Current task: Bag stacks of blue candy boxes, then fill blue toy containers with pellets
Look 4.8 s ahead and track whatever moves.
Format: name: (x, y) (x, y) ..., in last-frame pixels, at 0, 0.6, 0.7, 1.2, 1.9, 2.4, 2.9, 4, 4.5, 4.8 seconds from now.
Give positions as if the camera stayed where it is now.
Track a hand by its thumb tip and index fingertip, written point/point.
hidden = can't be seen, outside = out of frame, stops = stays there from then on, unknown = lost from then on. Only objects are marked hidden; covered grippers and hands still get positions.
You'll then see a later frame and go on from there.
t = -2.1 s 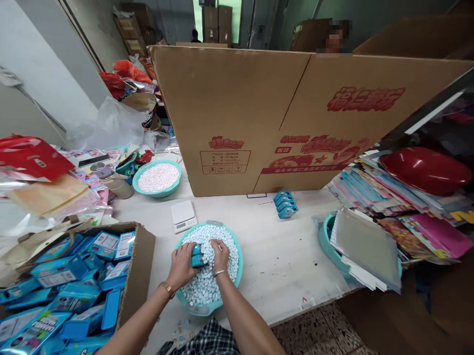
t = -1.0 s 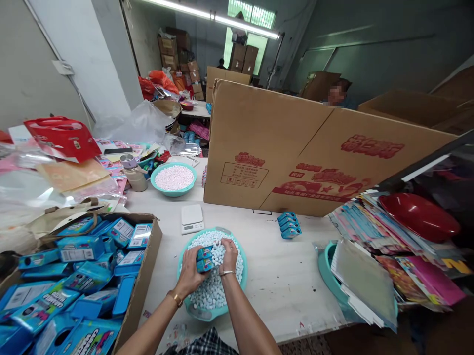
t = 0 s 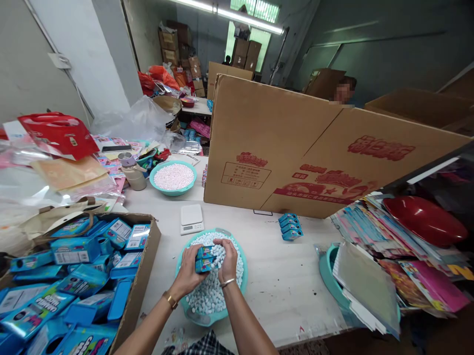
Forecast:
left hand: (205, 268)/(205, 245) (203, 266)/(204, 244) (203, 268)/(204, 246) (189, 261)/(198, 247) (207, 267)/(205, 246) (203, 268)/(200, 247) (202, 268)/(203, 247) (205, 268)/(203, 245) (207, 272)/(202, 245) (207, 277)/(201, 246)
right hand: (224, 238)/(218, 240) (219, 243)/(210, 238) (218, 245)/(209, 240) (208, 239)/(206, 236) (222, 237)/(218, 239) (219, 239)/(214, 240) (217, 241)/(210, 241) (221, 239)/(216, 240) (227, 239)/(222, 240) (223, 241)/(213, 238)

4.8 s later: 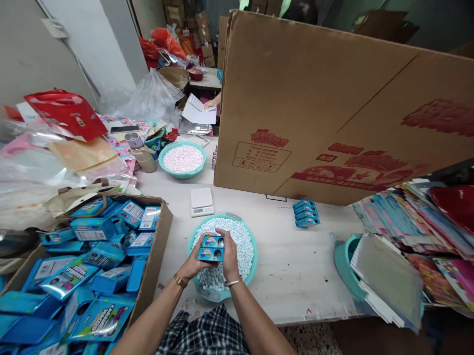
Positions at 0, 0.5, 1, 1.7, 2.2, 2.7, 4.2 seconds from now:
pair of blue toy candy containers: (212, 248) (216, 251) (240, 248) (276, 208) (280, 212) (283, 213) (286, 211)
left hand: (215, 265)/(209, 233) (221, 271)/(217, 237) (251, 267)/(246, 233) (220, 245)/(209, 238) (183, 250)/(175, 247) (186, 242)/(182, 231) (193, 185)/(195, 185)
right hand: (231, 231)/(221, 227) (236, 243)/(227, 231) (252, 263)/(249, 231) (285, 212)/(281, 200) (293, 205)/(289, 203) (286, 204)/(285, 204) (225, 200)/(228, 202)

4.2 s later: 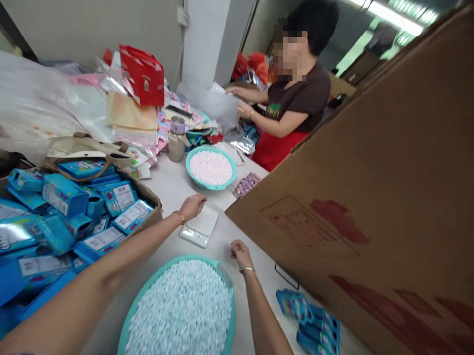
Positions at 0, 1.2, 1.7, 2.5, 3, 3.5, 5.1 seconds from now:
left hand: (203, 206)/(206, 206) outside/(139, 330) (157, 304)/(163, 284) outside/(183, 319) (25, 209)/(65, 186) outside outside
right hand: (228, 247)/(230, 252) outside (186, 278)/(192, 270) (217, 323)/(217, 336) (71, 255)/(87, 240) (53, 216)/(72, 201) unknown

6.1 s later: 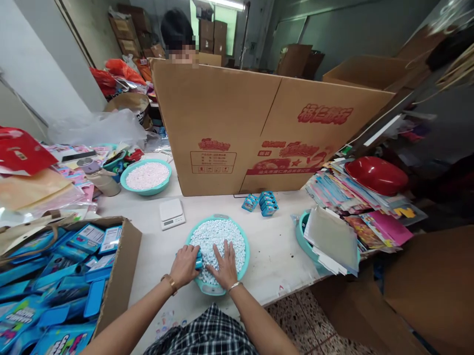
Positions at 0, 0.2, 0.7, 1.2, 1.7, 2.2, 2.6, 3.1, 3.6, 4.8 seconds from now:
pair of blue toy candy containers: (198, 260) (203, 255) (212, 247) (208, 247) (208, 244) (209, 244) (209, 245) (207, 245) (209, 242) (212, 245)
left hand: (195, 269)/(199, 250) (200, 263)/(204, 246) (212, 254)/(212, 237) (213, 251)/(205, 237) (212, 250)/(206, 234) (212, 249)/(207, 233) (212, 250)/(207, 234) (212, 249)/(204, 234) (214, 250)/(206, 234) (210, 253)/(207, 237)
right hand: (209, 267)/(214, 246) (214, 254)/(216, 239) (222, 236)/(220, 235) (222, 228)/(220, 231) (218, 224)/(217, 229) (219, 224)/(216, 228) (218, 223)/(214, 227) (217, 225)/(213, 228) (220, 226)/(211, 229) (214, 228)/(212, 234)

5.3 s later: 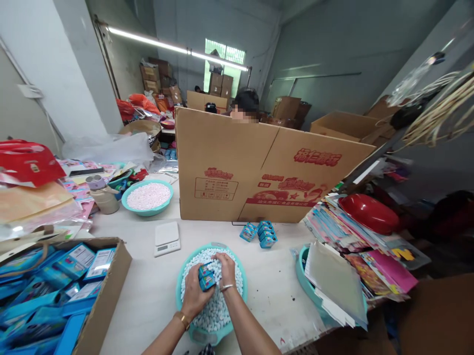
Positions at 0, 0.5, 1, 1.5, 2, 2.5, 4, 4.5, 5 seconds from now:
pair of blue toy candy containers: (207, 277) (208, 271) (206, 272) (206, 274) (204, 278) (206, 283) (248, 244) (244, 242) (245, 238)
left hand: (211, 285)/(203, 266) (211, 281)/(204, 263) (210, 281)/(203, 263) (210, 284)/(204, 264) (210, 285)/(200, 264) (212, 292)/(206, 265) (214, 256)/(211, 260) unknown
right hand: (218, 254)/(214, 259) (216, 253)/(213, 257) (215, 253)/(213, 259) (213, 256)/(211, 262) (220, 255)/(215, 255) (223, 253)/(214, 252) (248, 245)/(253, 234) (247, 248)/(250, 224) (249, 242)/(244, 225)

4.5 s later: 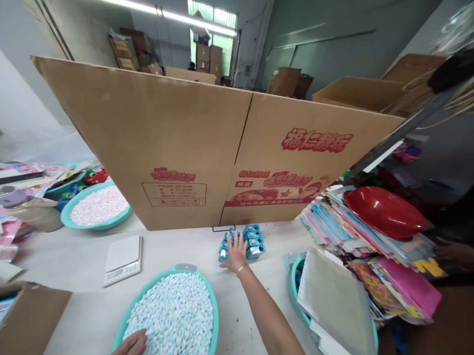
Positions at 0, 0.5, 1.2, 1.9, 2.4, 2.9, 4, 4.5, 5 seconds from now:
pair of blue toy candy containers: hidden hidden hidden outside outside outside outside (159, 339) (142, 353)
right hand: (225, 266)/(230, 234) (226, 261)/(221, 237) outside/(71, 327) outside outside outside outside/(167, 326) (177, 312)/(176, 307) (158, 313)/(156, 314)

